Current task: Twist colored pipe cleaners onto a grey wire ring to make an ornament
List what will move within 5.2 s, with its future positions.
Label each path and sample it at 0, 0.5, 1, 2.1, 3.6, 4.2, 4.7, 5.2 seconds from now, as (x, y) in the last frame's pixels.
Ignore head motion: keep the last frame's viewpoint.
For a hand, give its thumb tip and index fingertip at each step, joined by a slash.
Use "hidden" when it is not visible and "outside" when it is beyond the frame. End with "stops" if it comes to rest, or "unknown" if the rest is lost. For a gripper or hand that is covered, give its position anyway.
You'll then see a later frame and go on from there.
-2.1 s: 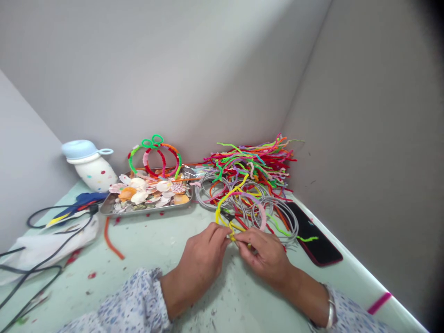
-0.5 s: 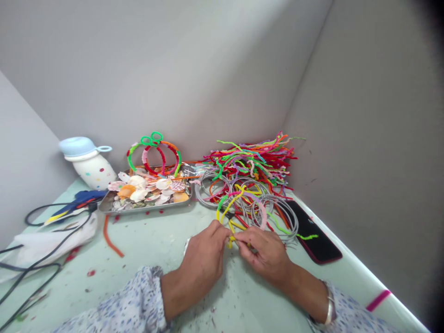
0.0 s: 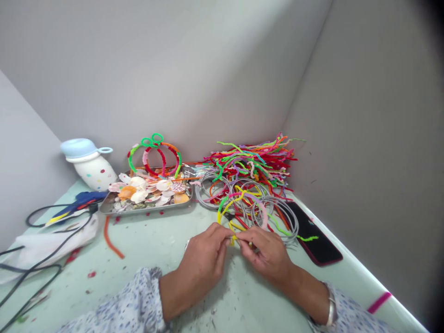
wire ring wrapped in colored pipe cleaners: (243, 216) (243, 216) (250, 211) (240, 218) stops
yellow pipe cleaner: (223, 210) (226, 211) (234, 237) (231, 257) (229, 255) (229, 259) (229, 260) (231, 265)
left hand: (225, 242)/(238, 238) (225, 241)/(231, 223) (229, 245)/(232, 218) (228, 237)/(230, 234) (226, 238)/(233, 238) (227, 240)/(232, 247) (228, 239)/(233, 246) (228, 240)/(233, 250)
right hand: (242, 239)/(236, 239) (243, 237)/(238, 237) (249, 229)/(244, 227) (241, 238)/(235, 232) (239, 239)/(233, 237) (240, 244)/(232, 241) (241, 244)/(233, 241) (244, 247)/(235, 243)

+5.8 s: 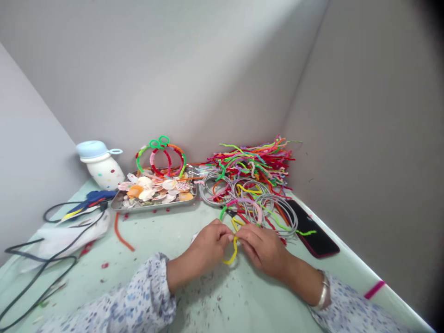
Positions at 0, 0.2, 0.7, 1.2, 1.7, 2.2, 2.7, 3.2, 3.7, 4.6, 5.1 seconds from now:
yellow pipe cleaner: (233, 258) (235, 259) (238, 258) (241, 258) (241, 259) (242, 263) (222, 282) (218, 279) (224, 278) (216, 239) (221, 248)
left hand: (231, 235)/(232, 246) (232, 237)/(234, 247) (232, 238)/(237, 247) (236, 238)/(240, 236) (237, 238)/(239, 237) (237, 241)/(241, 241) (243, 242)/(242, 244) (243, 239)/(238, 244) (240, 238)/(237, 247) (237, 238)/(232, 248) (234, 230)/(235, 236)
right hand: (245, 242)/(236, 239) (243, 244)/(237, 241) (244, 241)/(240, 241) (247, 236)/(243, 236) (248, 236)/(244, 236) (249, 239)/(245, 239) (249, 242)/(244, 241) (249, 240)/(243, 239) (248, 243)/(243, 241) (245, 246)/(242, 245) (247, 238)/(243, 237)

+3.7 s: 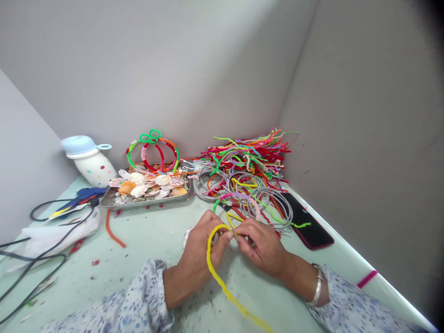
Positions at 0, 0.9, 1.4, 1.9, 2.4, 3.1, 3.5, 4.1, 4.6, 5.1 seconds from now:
yellow pipe cleaner: (214, 273) (207, 234) (212, 243) (232, 229) (227, 203) (214, 190) (218, 196) (221, 202) (222, 204) (223, 206)
left hand: (231, 232)/(228, 241) (228, 232)/(223, 242) (225, 224)/(226, 230) (226, 232)/(231, 228) (229, 230)/(235, 229) (227, 234)/(235, 232) (229, 233)/(234, 231) (228, 232)/(233, 232) (230, 233)/(235, 232) (231, 238)/(235, 240)

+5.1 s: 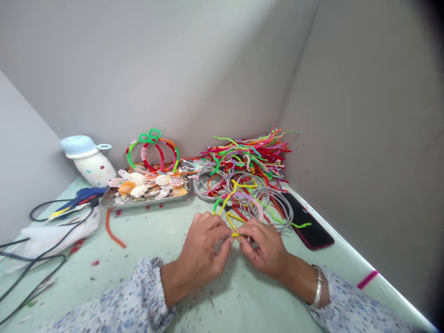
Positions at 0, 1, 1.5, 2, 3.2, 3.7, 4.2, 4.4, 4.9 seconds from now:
wire ring wrapped in colored pipe cleaners: (239, 214) (246, 205) (247, 207) (248, 208) (237, 214) stops
yellow pipe cleaner: (223, 205) (228, 220) (232, 224) (247, 235) (232, 249) (229, 253) (229, 252) (229, 253) (215, 278)
left hand: (231, 238)/(236, 240) (219, 224)/(222, 201) (219, 238)/(234, 243) (233, 254)/(243, 250) (229, 229)/(231, 230) (228, 231)/(232, 231) (229, 230)/(233, 230) (229, 231)/(234, 229) (228, 235)/(231, 232)
right hand: (241, 236)/(237, 235) (248, 223)/(242, 219) (251, 219)/(245, 217) (251, 217)/(247, 214) (241, 230)/(235, 227) stops

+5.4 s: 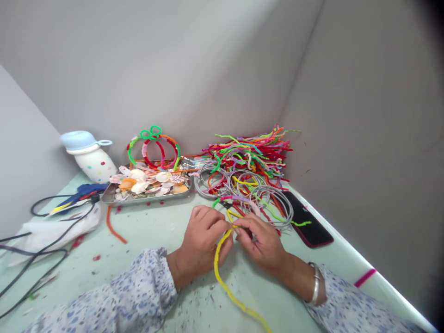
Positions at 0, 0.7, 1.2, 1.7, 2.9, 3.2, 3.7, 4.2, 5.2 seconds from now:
yellow pipe cleaner: (218, 277) (216, 273) (218, 274) (213, 274) (215, 261) (217, 261) (234, 255) (229, 244) (206, 190)
left hand: (230, 232)/(233, 232) (229, 224)/(232, 230) (230, 226)/(233, 228) (231, 226)/(233, 230) (229, 223)/(228, 233) (227, 219)/(229, 221) (228, 227)/(230, 227) (230, 225)/(236, 225) (231, 225)/(237, 224)
right hand: (239, 229)/(233, 228) (239, 230)/(234, 228) (240, 227)/(234, 226) (239, 231)/(234, 228) (238, 233)/(235, 231) (238, 229)/(235, 228) (243, 222)/(238, 221) stops

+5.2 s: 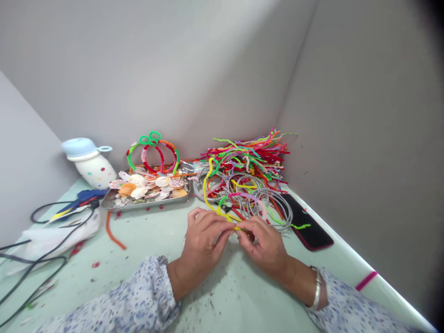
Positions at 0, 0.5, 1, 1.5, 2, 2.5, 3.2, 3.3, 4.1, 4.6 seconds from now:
yellow pipe cleaner: (205, 194) (205, 192) (213, 193) (221, 202) (223, 203) (224, 205) (223, 206) (224, 207) (224, 206) (230, 222)
right hand: (241, 229)/(237, 228) (240, 228)/(237, 227) (240, 229)/(236, 227) (239, 232)/(236, 230) (240, 231)/(236, 229) (240, 233)/(235, 231) (240, 233)/(235, 232) (240, 235)/(234, 231) (242, 232)/(236, 230) (249, 221)/(244, 218)

